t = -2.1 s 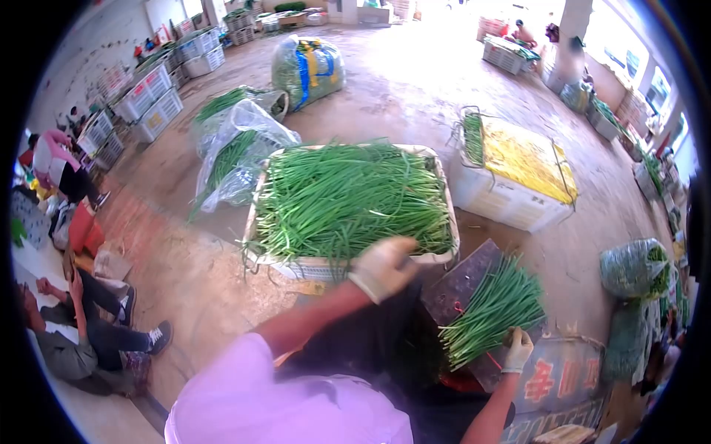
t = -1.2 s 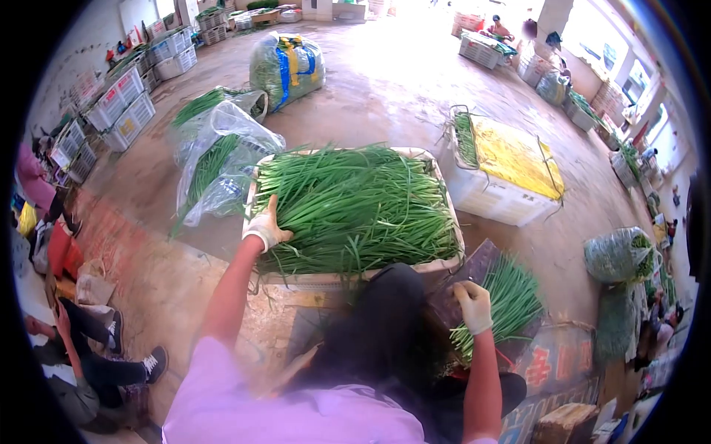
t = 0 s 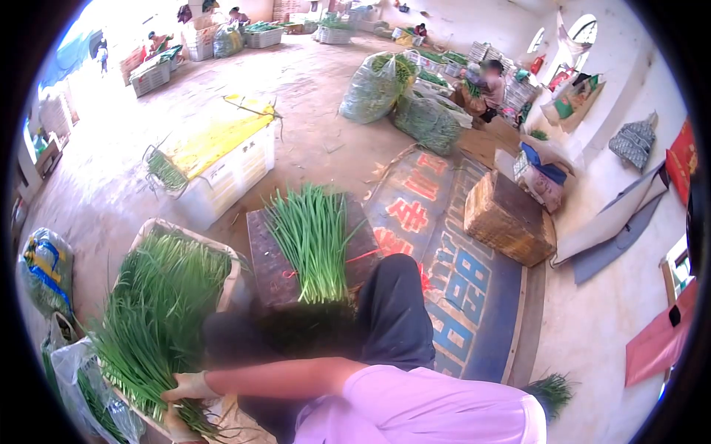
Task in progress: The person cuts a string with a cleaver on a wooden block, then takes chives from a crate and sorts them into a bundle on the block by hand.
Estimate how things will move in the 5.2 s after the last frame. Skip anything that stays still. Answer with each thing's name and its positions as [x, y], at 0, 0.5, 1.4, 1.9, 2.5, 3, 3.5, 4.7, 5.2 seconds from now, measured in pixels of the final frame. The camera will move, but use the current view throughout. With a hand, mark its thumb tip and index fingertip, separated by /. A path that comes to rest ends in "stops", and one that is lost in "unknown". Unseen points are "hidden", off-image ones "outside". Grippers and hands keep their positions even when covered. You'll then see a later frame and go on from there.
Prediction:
bunch of green chives: [150, 361] [133, 350] [119, 377] [144, 346] [140, 360] [110, 364] [123, 376] [144, 347] [150, 372]
handful of chive scraps: hidden hidden hidden hidden hidden [223, 329] [279, 275] [281, 310] [268, 247]
left hand: [165, 391]/[166, 380] [204, 401]/[172, 390] [120, 400]/[128, 336] [144, 351]/[134, 291] [85, 328]/[96, 325] [106, 328]/[104, 324] [96, 368]/[97, 365] [112, 363]/[110, 346] [116, 363]/[123, 357]
right hand: [166, 398]/[169, 389] [172, 399]/[165, 385] [168, 385]/[156, 385] [222, 370]/[198, 366] [266, 349]/[264, 346] [225, 344]/[218, 324] [263, 279]/[258, 281] [279, 292]/[266, 285] [275, 243]/[272, 244]

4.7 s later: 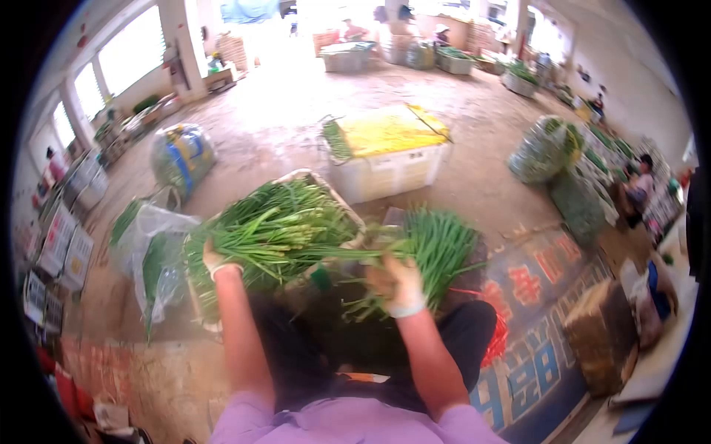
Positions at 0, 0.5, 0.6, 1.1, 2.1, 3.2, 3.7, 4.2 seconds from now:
bunch of green chives: [247, 242] [240, 256] [263, 259] [258, 251] [234, 243] [235, 241] [235, 244] [238, 247]
handful of chive scraps: [380, 269] [399, 218] [379, 222] [380, 286] [355, 271] hidden hidden hidden
left hand: [209, 234]/[217, 224] [215, 233]/[224, 234] [236, 233]/[251, 227] [231, 223]/[240, 229] [197, 223]/[210, 224] [209, 224]/[217, 222] [207, 234]/[216, 229] [210, 237]/[219, 228]
right hand: [388, 253]/[381, 246] [406, 217]/[403, 218] [378, 227]/[374, 229] [371, 284]/[362, 282] [349, 267]/[350, 264] [317, 293]/[317, 280] [340, 248]/[339, 244] [330, 292]/[332, 281]

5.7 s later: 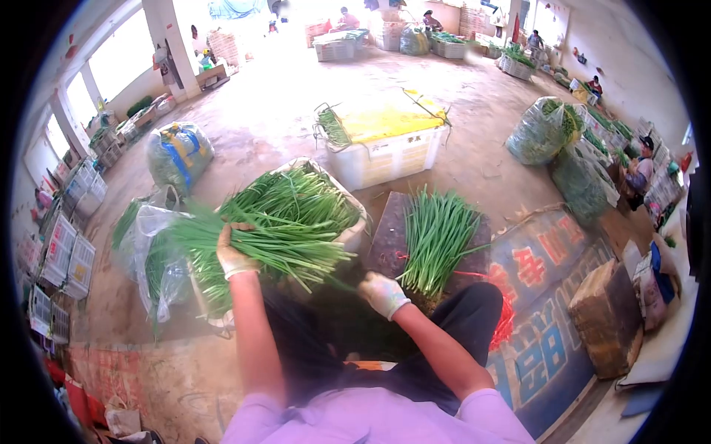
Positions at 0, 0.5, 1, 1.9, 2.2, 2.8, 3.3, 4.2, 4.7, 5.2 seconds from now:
bunch of green chives: [258, 242] [279, 240] [263, 251] [254, 252] [260, 257] [254, 254] [256, 259] [253, 252] stops
left hand: [226, 223]/[227, 218] [266, 226]/[271, 213] [227, 231]/[236, 229] [226, 242]/[232, 221] [236, 251]/[244, 230] [223, 245]/[233, 223] [222, 251]/[232, 229] [217, 234]/[224, 219] [205, 228]/[214, 235] [209, 236]/[215, 239]
right hand: [367, 299]/[367, 294] [331, 266]/[335, 258] [404, 249]/[400, 246] [347, 273]/[351, 259] [318, 252]/[312, 254] [320, 283]/[314, 271] [323, 263]/[321, 259] [323, 285]/[321, 282] [339, 282]/[339, 275] [358, 284]/[358, 280]

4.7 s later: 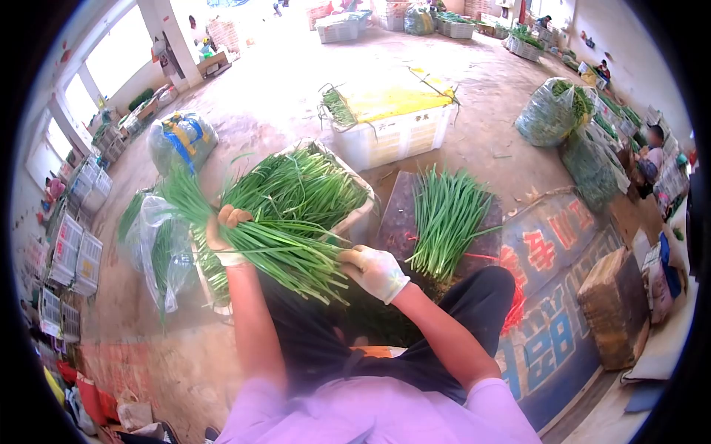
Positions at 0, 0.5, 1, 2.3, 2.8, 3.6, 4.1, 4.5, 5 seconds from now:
bunch of green chives: [253, 238] [258, 239] [266, 235] [263, 234] [262, 228] [267, 229] [272, 230] [279, 231] [269, 232]
left hand: [205, 216]/[215, 222] [209, 223]/[215, 226] [220, 214]/[229, 217] [234, 210]/[242, 215] [239, 208]/[240, 196] [237, 208]/[239, 192] [241, 207]/[248, 202] [253, 205]/[255, 189] [231, 204]/[240, 206]
right hand: [346, 266]/[346, 259] [366, 268]/[366, 264] [345, 275]/[349, 267] [369, 287]/[369, 282] [337, 260]/[329, 257] [354, 263]/[345, 257] [362, 271]/[356, 263] [351, 267]/[346, 263] [385, 287]/[379, 272]

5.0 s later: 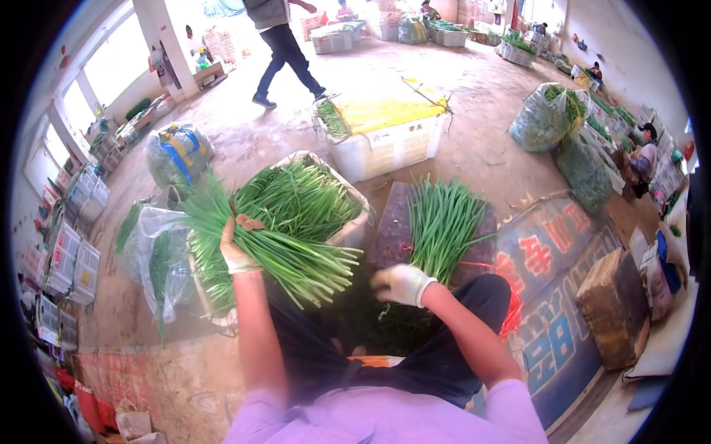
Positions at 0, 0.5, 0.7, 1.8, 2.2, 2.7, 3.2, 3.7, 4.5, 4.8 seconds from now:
bunch of green chives: [264, 244] [330, 243] [364, 247] [298, 252] [338, 179] [387, 170] [419, 211] [474, 211] [451, 233] [451, 233]
left hand: [227, 217]/[236, 219] [317, 214]/[318, 210] [300, 233]/[298, 224] [288, 236]/[293, 223] [366, 194]/[363, 172] [393, 184]/[387, 166] [363, 239]/[371, 223] [416, 242]/[412, 231] [420, 249]/[414, 246] [417, 253]/[408, 247]
right hand: [380, 297]/[374, 283] [332, 279]/[326, 255] [360, 265]/[350, 251] [385, 239]/[384, 230] [371, 236]/[380, 184] [381, 212]/[393, 187] [404, 211]/[398, 199] [463, 201]/[461, 202] [463, 260]/[475, 260] [458, 258]/[468, 255]

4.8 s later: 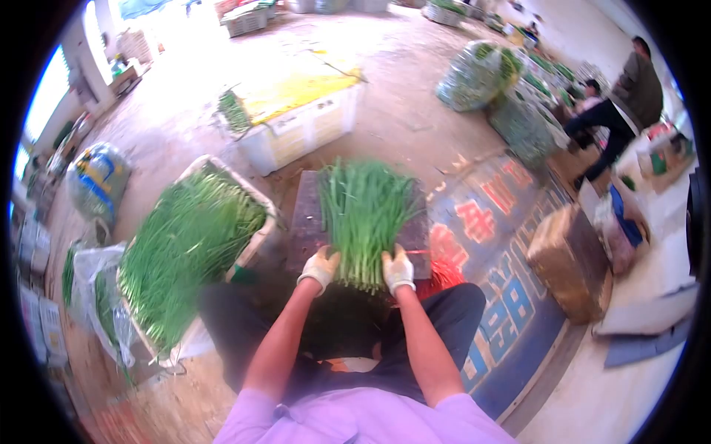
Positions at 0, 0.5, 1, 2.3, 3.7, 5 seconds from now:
bunch of green chives: hidden [131, 251] [141, 246] [136, 295] [59, 289] [128, 262]
left hand: [337, 255]/[327, 247] [165, 285]/[160, 278] [142, 277]/[122, 257] [164, 331]/[150, 324] [40, 289]/[38, 273] [79, 254]/[84, 240]
right hand: [384, 252]/[397, 245] [383, 241]/[392, 229] [351, 248]/[356, 233] [142, 319]/[148, 318] [158, 282]/[162, 269] [227, 227]/[219, 225]

